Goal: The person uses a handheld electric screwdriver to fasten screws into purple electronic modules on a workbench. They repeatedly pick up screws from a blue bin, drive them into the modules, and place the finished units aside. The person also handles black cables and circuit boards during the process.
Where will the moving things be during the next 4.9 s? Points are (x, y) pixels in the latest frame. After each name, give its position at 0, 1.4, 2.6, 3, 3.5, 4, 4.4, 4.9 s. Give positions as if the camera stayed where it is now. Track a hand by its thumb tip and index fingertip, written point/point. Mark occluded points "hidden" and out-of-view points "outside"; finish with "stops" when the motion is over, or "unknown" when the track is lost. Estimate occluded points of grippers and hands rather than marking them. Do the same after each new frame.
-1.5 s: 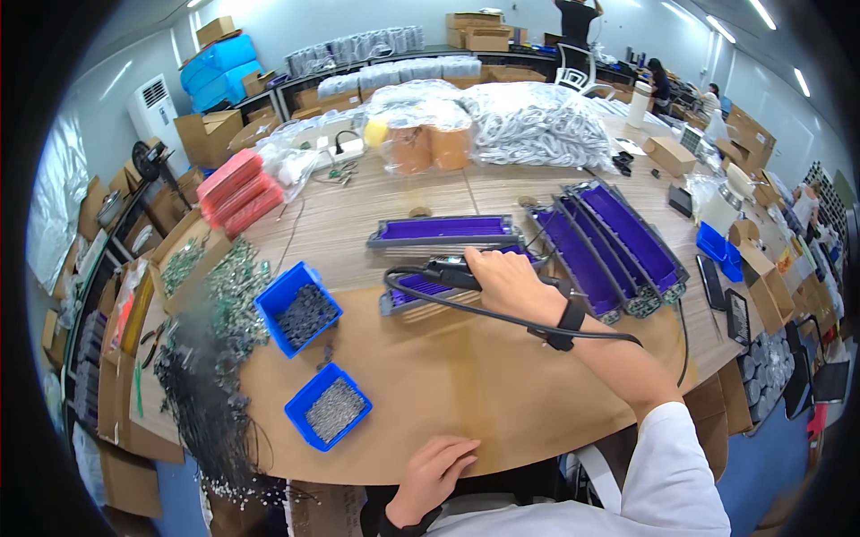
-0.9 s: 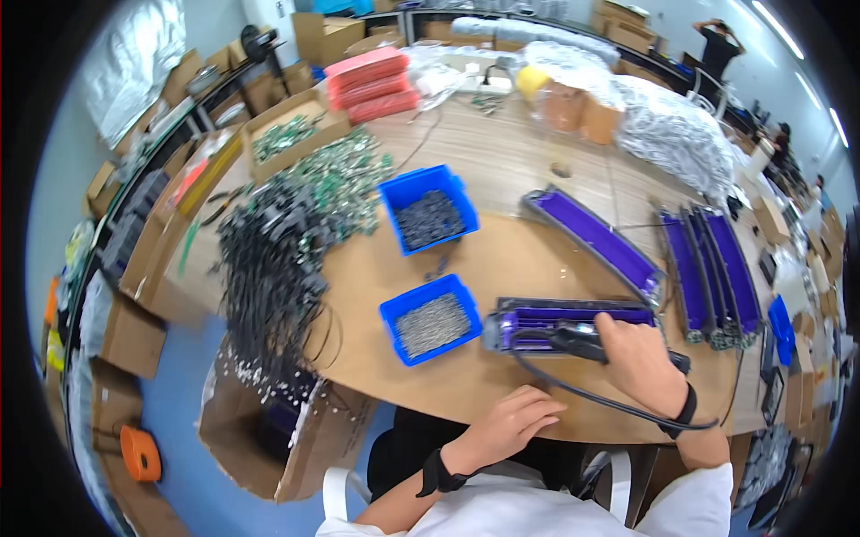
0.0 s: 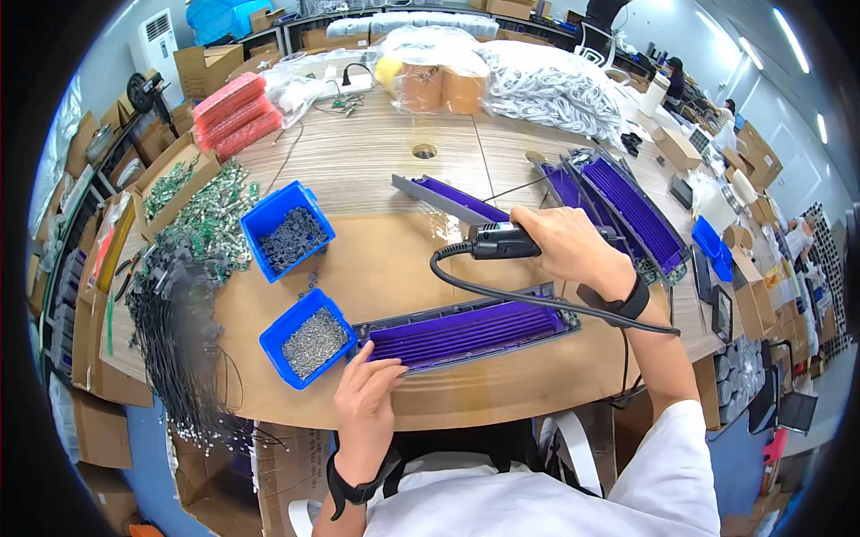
black electric screwdriver: (531, 240) (529, 358) (513, 371) (460, 336) (411, 335) (404, 299) (383, 327) (377, 357)
purple module with gray housing: (464, 334) (443, 372) (442, 373) (446, 380) (456, 384) (448, 375) (451, 387) (454, 394)
purple module with gray housing: (470, 205) (459, 282) stops
black cable with small circuit board: hidden (180, 286) hidden (367, 379) (369, 361) (376, 360) (376, 389) (379, 390)
left hand: (390, 381)/(401, 370) (200, 303)/(195, 293) unknown
right hand: (536, 245)/(523, 228) (533, 370)/(512, 352) (514, 379)/(497, 367) (464, 360)/(453, 320) (411, 367)/(401, 317) (414, 335)/(417, 291) (405, 341)/(395, 311) (403, 362)/(393, 337)

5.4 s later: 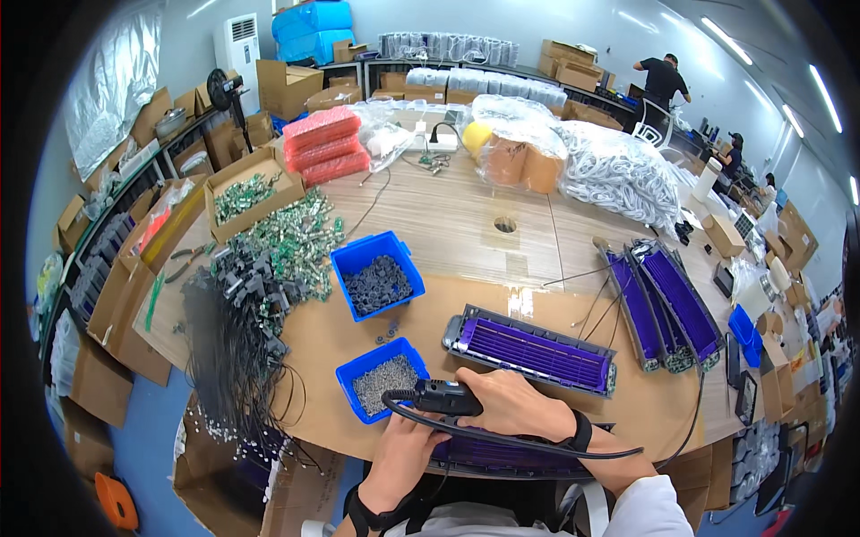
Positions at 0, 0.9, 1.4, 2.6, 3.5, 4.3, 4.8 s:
black cable with small circuit board: (437, 437) (436, 439) (433, 435) (434, 429) (427, 435) (413, 480) (426, 443)
left hand: (443, 436)/(444, 408) (439, 435)/(443, 412) (439, 434)/(441, 410) (440, 434)/(440, 409) (437, 439)/(434, 414) (420, 482)/(413, 475) (446, 446)/(443, 413)

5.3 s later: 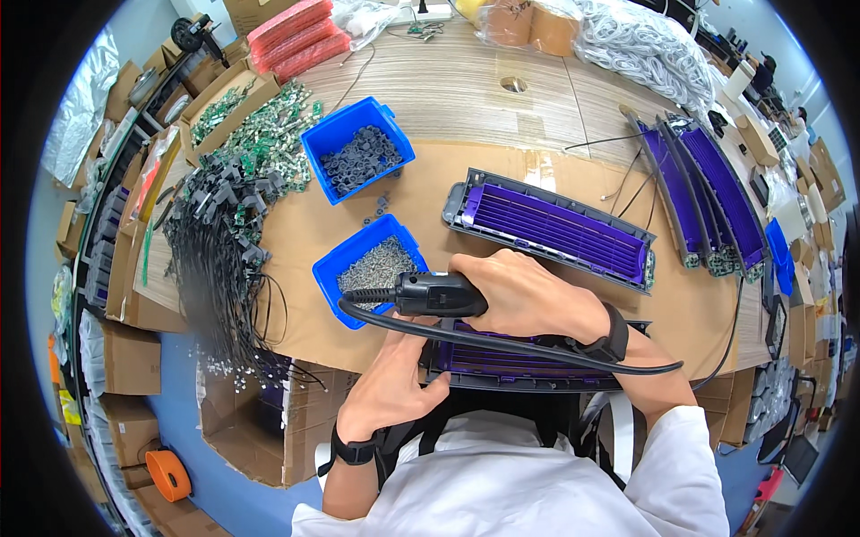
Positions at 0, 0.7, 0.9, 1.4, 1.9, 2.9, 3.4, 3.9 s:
black electric screwdriver: (447, 295) (448, 295) (449, 296) (452, 288) (453, 283) (494, 224) (488, 246) (494, 227)
purple module with gray housing: (524, 361) (525, 360) (524, 361) (529, 355) (526, 354) (516, 350) stops
black cable with small circuit board: (429, 360) (425, 349) (423, 340) (438, 329) stops
left hand: (446, 379)/(444, 306) (439, 361)/(440, 316) (445, 340)/(443, 311) (446, 339)/(444, 308) (449, 338)/(445, 310) (450, 335)/(445, 305) (453, 335)/(443, 303) (454, 334)/(429, 281)
right hand: (470, 320)/(467, 283) (470, 315)/(468, 284) (472, 315)/(470, 285) (462, 321)/(472, 286) (462, 312)/(469, 271) (418, 239)/(441, 186) (416, 250)/(436, 197) (437, 227)/(475, 156)

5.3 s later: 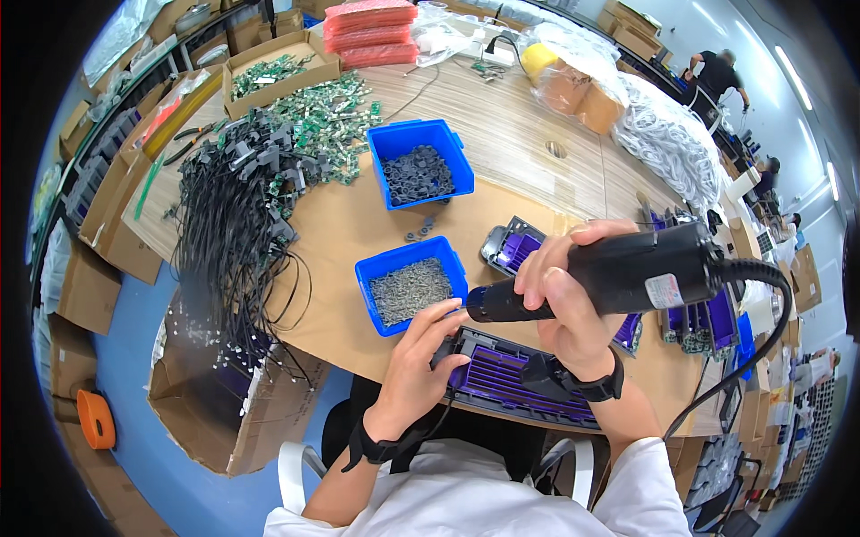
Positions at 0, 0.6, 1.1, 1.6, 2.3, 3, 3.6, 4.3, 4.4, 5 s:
black electric screwdriver: (605, 277) (617, 325) (609, 324) (593, 314) (616, 295) (556, 263) (578, 272) (588, 280) (584, 283) (595, 273)
left hand: (465, 360)/(467, 315) (466, 358)/(466, 333) (467, 358)/(466, 332) (469, 360)/(466, 331) (465, 355)/(465, 330) (469, 355)/(469, 328) (469, 357)/(461, 320) (469, 357)/(460, 304) (469, 358)/(461, 306) (466, 361)/(464, 311)
right hand: (540, 274)/(579, 228) (530, 335)/(571, 288) (517, 337)/(545, 292) (507, 355)/(523, 315) (517, 294)/(563, 243) (490, 258)/(520, 223) (513, 260)/(558, 221) (526, 274)/(565, 229) (520, 280)/(557, 234) (529, 274)/(567, 229)

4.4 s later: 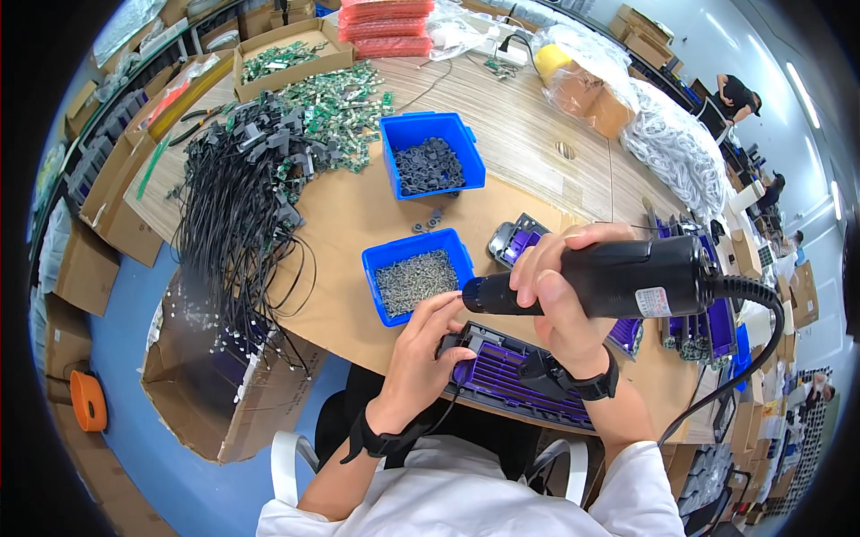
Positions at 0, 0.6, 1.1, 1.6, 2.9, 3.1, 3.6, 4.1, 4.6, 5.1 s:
black electric screwdriver: (598, 281) (608, 271) (609, 269) (612, 267) (618, 279) (616, 283) (618, 283) (618, 281) (616, 276) (587, 295)
left hand: (472, 353)/(467, 300) (468, 356)/(470, 305) (469, 356)/(470, 306) (470, 357)/(471, 306) (469, 355)/(471, 315) (468, 354)/(470, 314) (470, 355)/(467, 317) (469, 357)/(467, 318) stops
right hand: (534, 274)/(573, 230) (543, 269)/(582, 226) (551, 267)/(584, 225) (556, 265)/(590, 223) (547, 277)/(585, 233) (542, 281)/(581, 237) (547, 284)/(584, 239) (547, 284)/(585, 238) (533, 287)/(566, 241) (489, 321)/(512, 273)

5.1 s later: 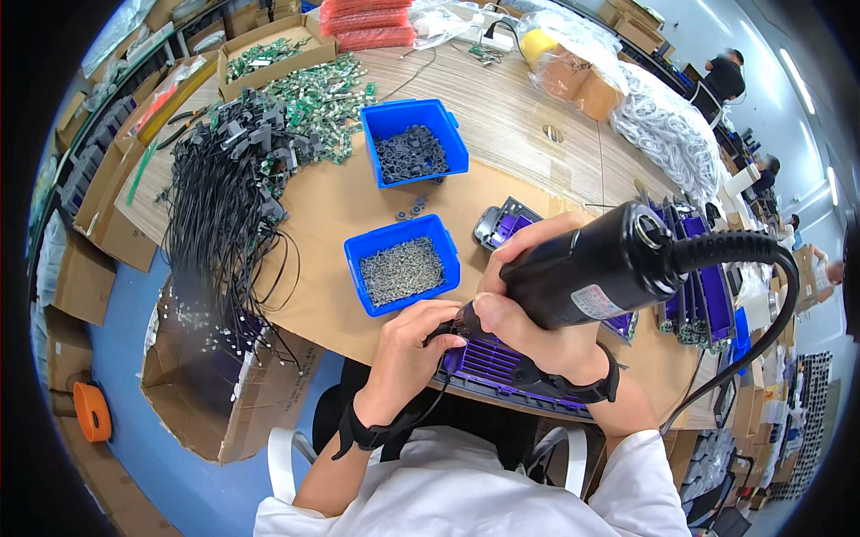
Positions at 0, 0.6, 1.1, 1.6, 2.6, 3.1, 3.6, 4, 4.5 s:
black electric screwdriver: (571, 277) (557, 275) (555, 288) (528, 265) (595, 361) (604, 402) (624, 422) (682, 394) (756, 262)
purple module with gray housing: (513, 372) (511, 372) (516, 375) (518, 377) (533, 372) (538, 387) (580, 388) (631, 351) (727, 271)
black cable with small circuit board: (443, 332) (444, 331) (442, 331) (438, 334) (458, 333) (450, 379) hidden hidden hidden
left hand: (460, 340)/(456, 312) (461, 343)/(457, 313) (460, 342)/(456, 312) (460, 341)/(458, 313) (469, 351)/(465, 313) (470, 387)/(475, 359) (484, 401)/(501, 383) (576, 408)/(534, 292) (488, 357)/(491, 313)
right hand: (469, 306)/(491, 256) (460, 310)/(478, 263) (458, 334)/(478, 315) (455, 336)/(464, 289) (589, 370)/(590, 351) (604, 392)/(603, 374) (630, 396)/(637, 386) (684, 385)/(708, 363) (744, 284)/(754, 273)

